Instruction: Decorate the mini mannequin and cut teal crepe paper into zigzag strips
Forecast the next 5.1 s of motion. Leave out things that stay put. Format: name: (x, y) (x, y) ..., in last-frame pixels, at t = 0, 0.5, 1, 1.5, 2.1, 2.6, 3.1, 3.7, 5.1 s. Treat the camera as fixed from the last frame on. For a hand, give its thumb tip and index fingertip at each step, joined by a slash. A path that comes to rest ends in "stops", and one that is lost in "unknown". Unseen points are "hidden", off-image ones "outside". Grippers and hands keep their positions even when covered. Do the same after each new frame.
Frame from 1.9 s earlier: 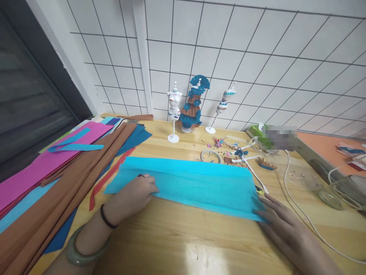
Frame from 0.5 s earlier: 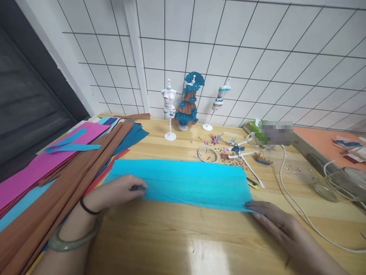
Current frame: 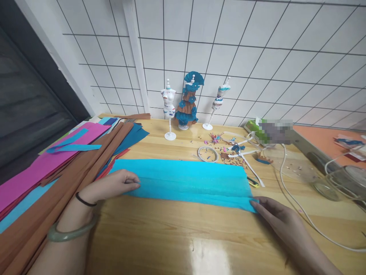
teal crepe paper sheet: (178, 180) (178, 181) (176, 182) (175, 182) (174, 181) (176, 182) (177, 183) (176, 184) (181, 189)
left hand: (141, 187)/(133, 191) (139, 187)/(130, 191) (141, 189)/(127, 191) (140, 190)/(131, 192) (141, 189)/(131, 191) (140, 190)/(132, 190) (140, 190)/(132, 189) (139, 191)/(132, 189) (114, 198)/(115, 193)
right hand: (253, 203)/(250, 204) (251, 203)/(249, 202) (252, 206)/(248, 204) (252, 206)/(248, 205) (251, 205)/(253, 193) (252, 207)/(250, 197) (257, 211)/(252, 203) (233, 231)/(226, 219) (238, 226)/(231, 217)

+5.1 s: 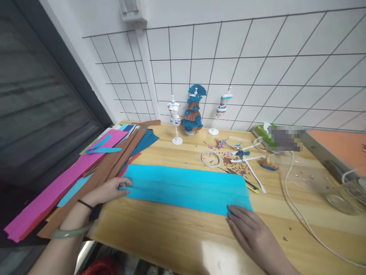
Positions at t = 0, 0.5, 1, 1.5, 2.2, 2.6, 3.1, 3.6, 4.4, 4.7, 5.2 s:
left hand: (131, 190)/(132, 187) (129, 190)/(128, 185) (128, 191)/(126, 182) (125, 192)/(125, 184) (247, 267)/(236, 218) (225, 249)/(212, 210) (225, 250)/(212, 211) (195, 233)/(189, 204) (191, 201)/(186, 205) (189, 201)/(186, 204) (187, 201)/(184, 205)
right hand: (231, 224)/(226, 216) (236, 228)/(230, 218) (237, 227)/(231, 217) (237, 225)/(231, 216) (238, 226)/(229, 216) (237, 225)/(230, 213) (227, 222)/(223, 211) (214, 229)/(208, 210) (213, 230)/(207, 214) (214, 230)/(209, 215) (217, 233)/(208, 221)

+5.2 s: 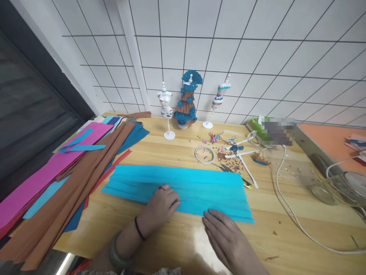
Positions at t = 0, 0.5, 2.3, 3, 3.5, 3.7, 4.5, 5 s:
left hand: (180, 202)/(177, 206) (179, 203)/(176, 207) (116, 196)/(116, 182) (110, 198)/(111, 183) (107, 198)/(107, 182) (107, 197)/(106, 182) (113, 200)/(118, 185) (208, 254)/(201, 210)
right hand: (211, 234)/(201, 223) (208, 229)/(204, 212) (208, 231)/(202, 217) (208, 229)/(203, 217) (208, 229)/(203, 217) (207, 229)/(203, 217) (205, 231)/(201, 215) (205, 231)/(201, 214)

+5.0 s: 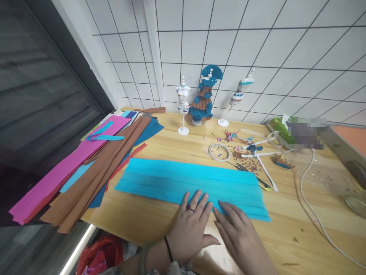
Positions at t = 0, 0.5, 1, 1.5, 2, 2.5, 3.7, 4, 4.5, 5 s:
teal crepe paper sheet: (190, 184) (191, 185) (190, 185) (191, 186) (187, 185) (185, 184) (182, 182) stops
left hand: (220, 246)/(214, 205) (189, 225)/(185, 195) (162, 208)/(155, 183) unknown
right hand: (217, 225)/(214, 209) (217, 226)/(213, 210) (218, 226)/(214, 210) (219, 228)/(215, 212) (221, 226)/(218, 205) (194, 228)/(189, 206) (253, 236)/(256, 211) stops

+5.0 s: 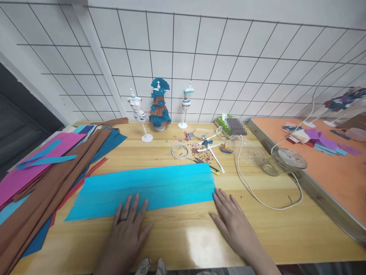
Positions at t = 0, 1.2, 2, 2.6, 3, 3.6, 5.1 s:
teal crepe paper sheet: (149, 189) (151, 188) (150, 189) (150, 188) (151, 188) (151, 188) (156, 190)
right hand: (211, 215)/(211, 194) (161, 235)/(156, 210) (179, 222)/(178, 205) (181, 221)/(179, 205) (181, 222)/(178, 205) (185, 223)/(175, 209) (178, 230)/(173, 207)

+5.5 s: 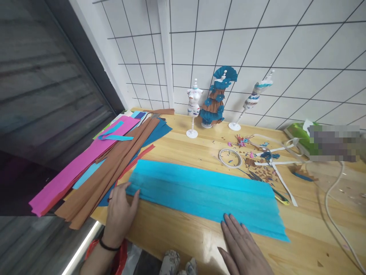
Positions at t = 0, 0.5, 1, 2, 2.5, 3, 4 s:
teal crepe paper sheet: (200, 192) (200, 192) (198, 192) (196, 191) (193, 190) (192, 188) (190, 187)
left hand: (139, 190)/(133, 181) (142, 192)/(142, 189) (151, 194)/(143, 188) (147, 191)/(137, 186) (140, 190)/(132, 186) (164, 202)/(161, 190) (184, 227)/(193, 206)
right hand: (220, 249)/(219, 222) (220, 246)/(218, 226) (152, 237)/(153, 210) (195, 239)/(192, 215) (246, 252)/(251, 224) (249, 251)/(255, 225) (266, 250)/(267, 227)

